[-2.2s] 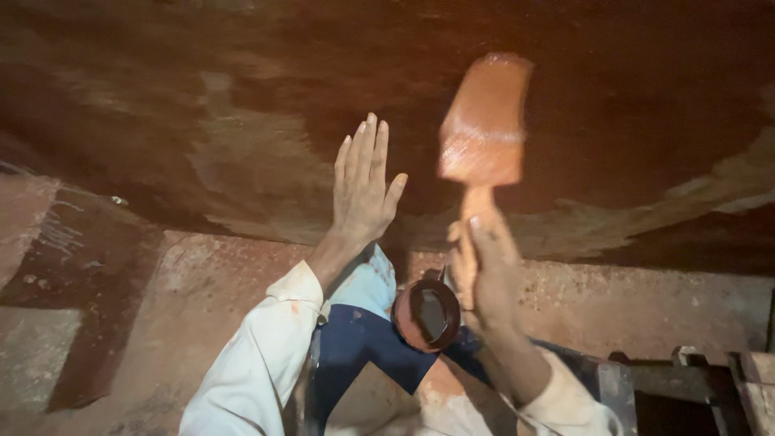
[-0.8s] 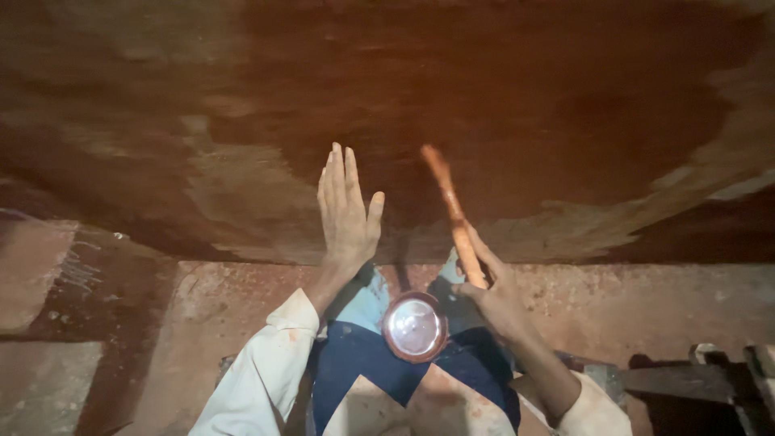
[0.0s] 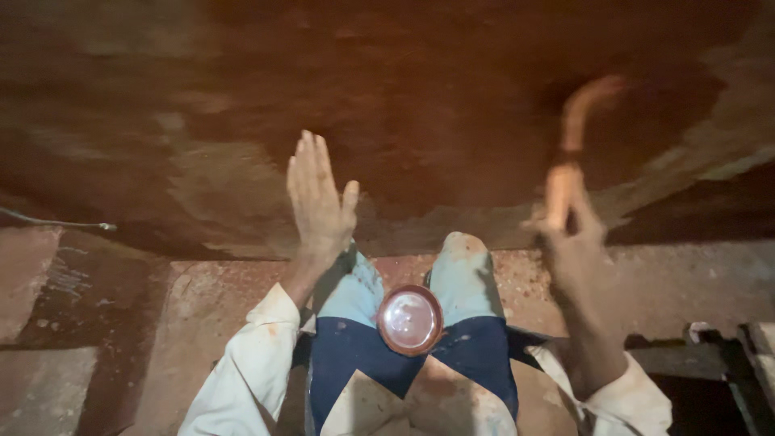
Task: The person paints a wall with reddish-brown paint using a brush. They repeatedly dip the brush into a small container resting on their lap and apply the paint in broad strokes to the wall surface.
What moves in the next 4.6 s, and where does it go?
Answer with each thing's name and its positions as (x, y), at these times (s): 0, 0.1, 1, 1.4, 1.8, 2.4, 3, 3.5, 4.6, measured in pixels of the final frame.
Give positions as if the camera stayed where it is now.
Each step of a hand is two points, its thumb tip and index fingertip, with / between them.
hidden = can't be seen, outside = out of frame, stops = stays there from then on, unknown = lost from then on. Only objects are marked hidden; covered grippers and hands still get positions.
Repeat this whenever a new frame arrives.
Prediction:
wide orange paintbrush: (566, 163) (501, 169) (611, 218) (478, 170) (497, 182) (471, 187) (603, 207) (455, 201) (584, 199)
left hand: (354, 178)/(315, 136) (346, 175)/(305, 132) (355, 177)/(315, 133) (359, 181)/(320, 135) (361, 182)/(323, 136) (364, 184)/(327, 138) (363, 184)/(326, 138) (369, 189)/(337, 142) (368, 187)/(339, 140)
right hand: (532, 222)/(557, 176) (490, 253)/(509, 200) (596, 234)/(600, 230) (466, 241)/(493, 200) (482, 249)/(494, 206) (466, 245)/(471, 214) (566, 233)/(590, 204) (459, 269)/(462, 211) (549, 244)/(577, 206)

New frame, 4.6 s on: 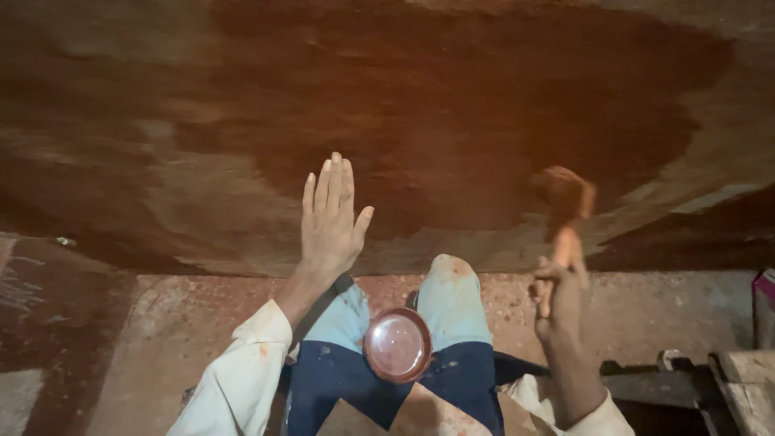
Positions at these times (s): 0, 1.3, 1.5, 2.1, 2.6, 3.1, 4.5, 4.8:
wide orange paintbrush: (574, 226) (508, 215) (429, 237) (566, 234) (481, 215) (528, 208) (537, 200) (546, 238)
right hand: (542, 269)/(567, 233) (494, 282)/(507, 246) (439, 301)/(441, 243) (539, 265)/(559, 228) (476, 286)/(482, 236) (503, 269)/(521, 224) (518, 264)/(527, 228) (551, 258)/(548, 252)

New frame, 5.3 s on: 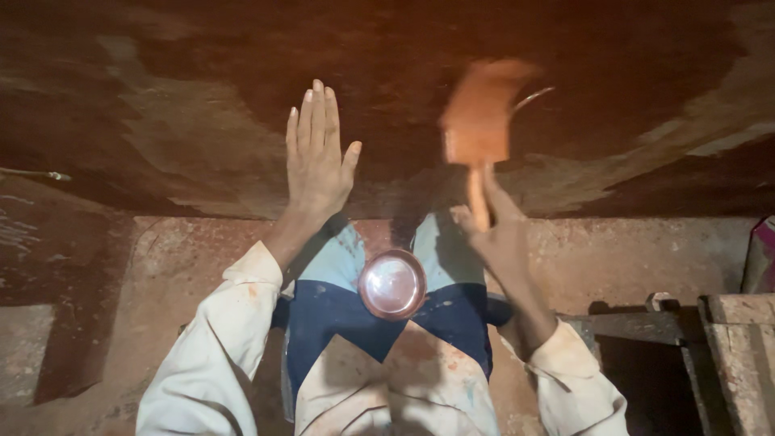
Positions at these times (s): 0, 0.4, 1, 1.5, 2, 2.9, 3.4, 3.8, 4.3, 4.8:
wide orange paintbrush: (477, 145) (414, 200) (526, 167) (537, 160) (408, 203) (498, 213) (427, 161) (425, 183) (494, 211) (419, 185)
right hand: (458, 211)/(489, 155) (440, 256)/(435, 202) (527, 222)/(508, 188) (493, 205)/(528, 175) (427, 256)/(424, 213) (520, 214)/(524, 218) (423, 229)/(440, 182) (435, 235)/(436, 193) (509, 215)/(502, 221) (418, 248)/(431, 204)

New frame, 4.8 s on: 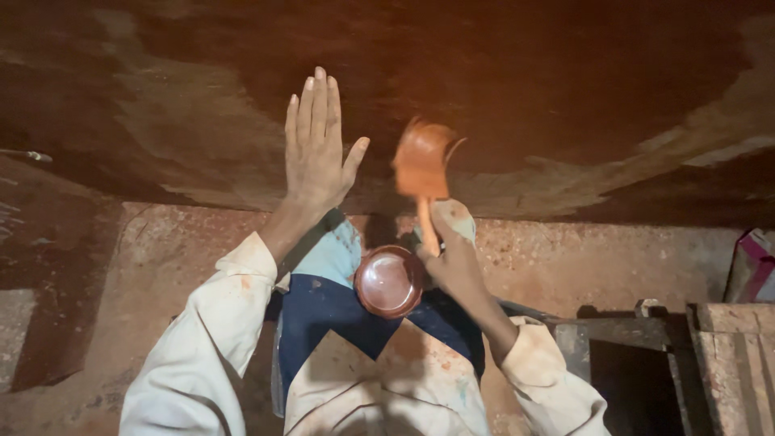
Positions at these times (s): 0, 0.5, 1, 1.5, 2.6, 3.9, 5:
wide orange paintbrush: (423, 182) (435, 161) (442, 120) (407, 175) (430, 186) (495, 168) (517, 163)
left hand: (365, 138)/(329, 80) (366, 139)/(331, 80) (373, 139)/(350, 83) (368, 137)/(343, 80) stops
right hand: (419, 246)/(434, 202) (428, 226)/(449, 182) (426, 210)/(460, 154) (403, 229)/(418, 181) (441, 260)/(453, 216) (477, 203)/(473, 202) (525, 173)/(505, 172)

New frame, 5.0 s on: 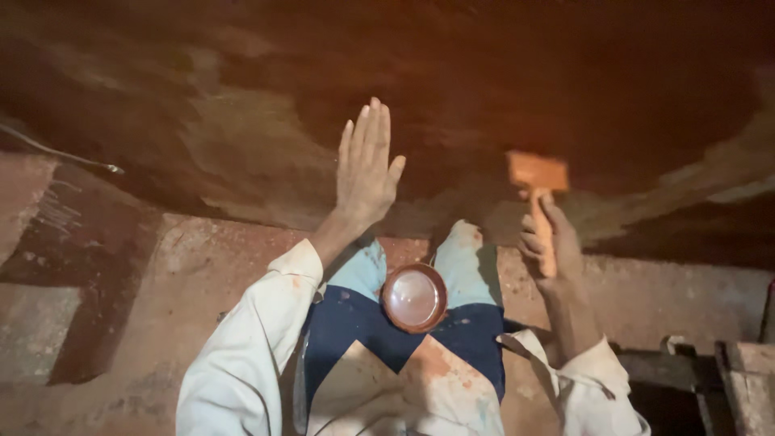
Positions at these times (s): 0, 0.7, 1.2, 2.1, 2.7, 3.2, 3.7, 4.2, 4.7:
wide orange paintbrush: (539, 188) (489, 203) (462, 199) (565, 196) (462, 202) (592, 212) (531, 193) (473, 200) (615, 206)
right hand: (547, 197)/(528, 195) (496, 216)/(480, 218) (471, 202)/(456, 206) (522, 220)/(549, 201) (457, 252)/(471, 209) (552, 220)/(577, 200) (497, 233)/(513, 208) (463, 260)/(478, 207) (563, 229)/(618, 201)

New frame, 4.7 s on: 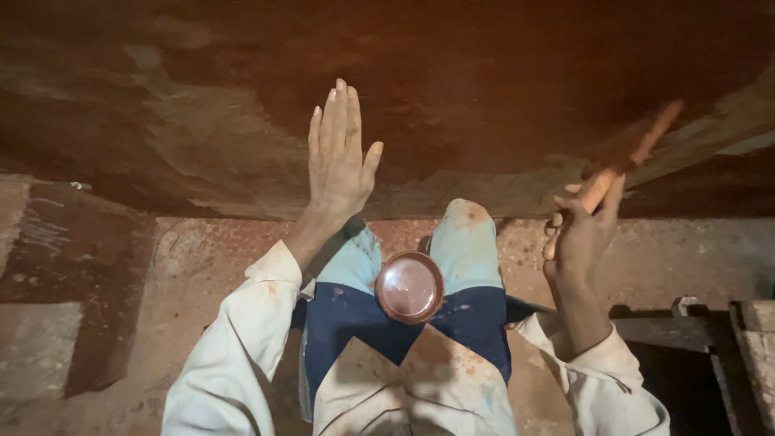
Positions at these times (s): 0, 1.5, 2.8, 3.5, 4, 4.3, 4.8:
wide orange paintbrush: (615, 173) (475, 152) (414, 168) (599, 169) (481, 175) (546, 150) (566, 169)
left hand: (378, 143)/(349, 90) (379, 141)/(350, 88) (360, 133)/(324, 83) (367, 141)/(330, 91) (365, 151)/(381, 119) (387, 149)/(374, 103) (396, 155)/(368, 95)
right hand: (558, 203)/(619, 166) (471, 212)/(487, 160) (421, 233)/(426, 187) (577, 199)/(569, 182) (482, 226)/(470, 198) (528, 203)/(522, 173) (548, 210)/(537, 186)

